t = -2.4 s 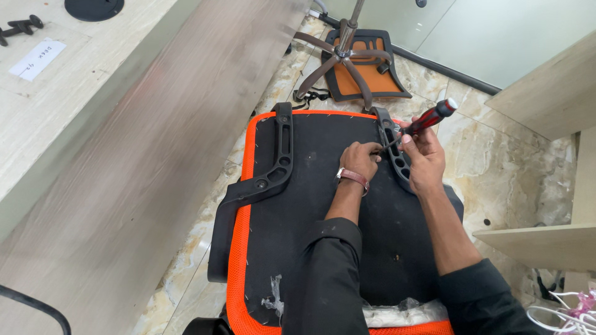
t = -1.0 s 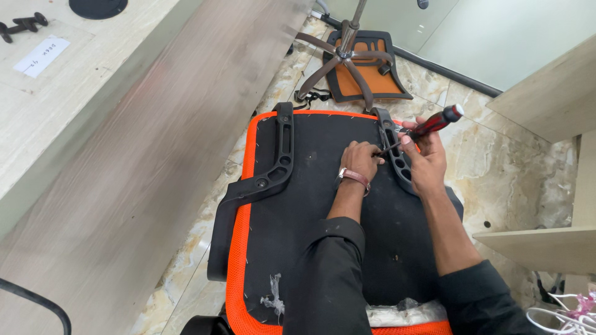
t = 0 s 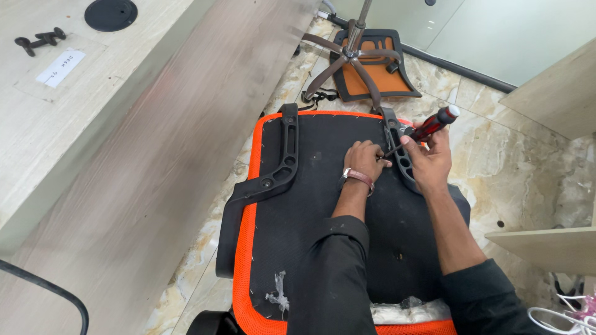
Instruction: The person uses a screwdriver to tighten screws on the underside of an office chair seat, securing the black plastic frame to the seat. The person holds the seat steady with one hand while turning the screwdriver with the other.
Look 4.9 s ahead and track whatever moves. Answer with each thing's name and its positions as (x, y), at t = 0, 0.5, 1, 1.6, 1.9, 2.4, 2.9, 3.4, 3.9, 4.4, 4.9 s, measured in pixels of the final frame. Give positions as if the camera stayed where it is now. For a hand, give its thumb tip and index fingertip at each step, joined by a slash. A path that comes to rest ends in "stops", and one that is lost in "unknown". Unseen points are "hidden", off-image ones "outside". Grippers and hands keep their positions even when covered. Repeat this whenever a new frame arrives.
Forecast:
right hand: (404, 141)/(418, 125) (418, 142)/(431, 120) (410, 142)/(422, 122) (403, 143)/(419, 124) (402, 144)/(416, 129) (407, 143)/(416, 127) (409, 145)/(424, 126) (408, 143)/(418, 123) (399, 140)/(410, 127) (398, 141)/(408, 132) (406, 142)/(413, 121)

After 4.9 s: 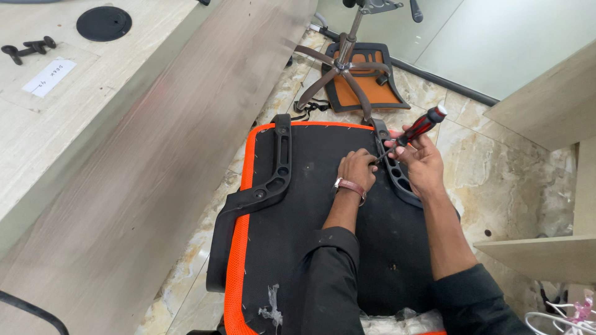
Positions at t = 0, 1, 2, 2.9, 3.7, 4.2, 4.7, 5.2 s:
right hand: (397, 149)/(403, 128) (390, 146)/(400, 129) (393, 147)/(409, 131) (401, 149)/(412, 130) (390, 146)/(403, 131) (395, 144)/(405, 129) (395, 143)/(403, 136) (397, 149)/(411, 142)

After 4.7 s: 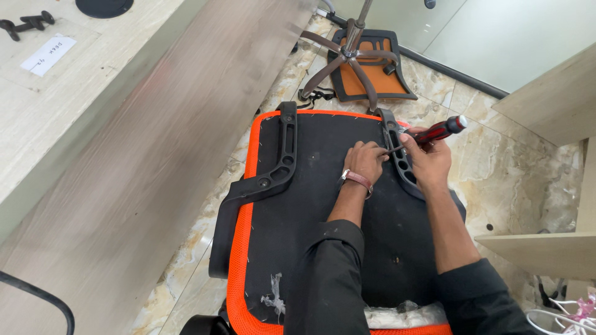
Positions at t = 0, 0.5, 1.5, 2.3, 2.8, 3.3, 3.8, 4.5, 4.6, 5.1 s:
right hand: (403, 137)/(411, 130) (404, 143)/(418, 136) (397, 142)/(412, 135) (408, 144)/(413, 129) (409, 146)/(413, 131) (412, 145)/(417, 129) (414, 145)/(422, 128) (407, 143)/(417, 126) stops

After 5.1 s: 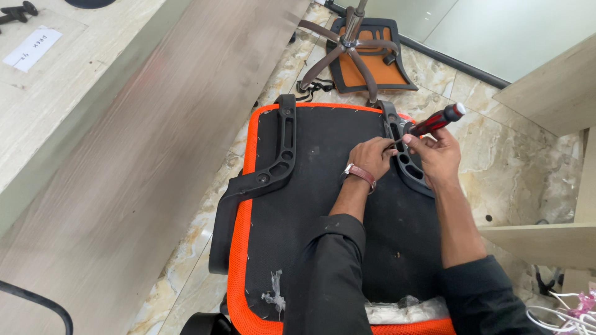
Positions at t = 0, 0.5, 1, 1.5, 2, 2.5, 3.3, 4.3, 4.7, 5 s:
right hand: (406, 137)/(417, 125) (404, 139)/(413, 126) (412, 136)/(426, 118) (412, 136)/(429, 121) (411, 138)/(419, 124) (413, 137)/(423, 122) (409, 134)/(414, 123) stops

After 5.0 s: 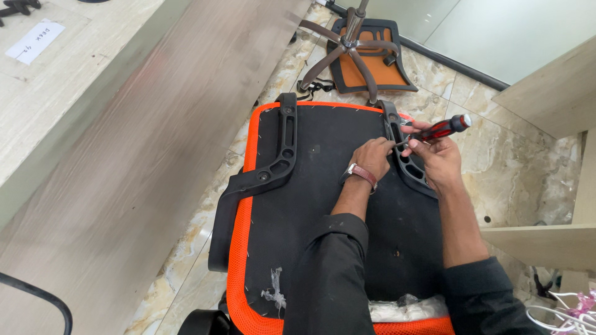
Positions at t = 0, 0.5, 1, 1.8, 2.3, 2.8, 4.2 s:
red and black screwdriver: (430, 134) (427, 128) (429, 129) (423, 130) (427, 132) (418, 127) (420, 127)
right hand: (411, 143)/(414, 126) (413, 140)/(420, 124) (412, 140)/(418, 123) (398, 141)/(407, 129) (401, 140)/(413, 131) (400, 140)/(410, 125) (407, 142)/(411, 117)

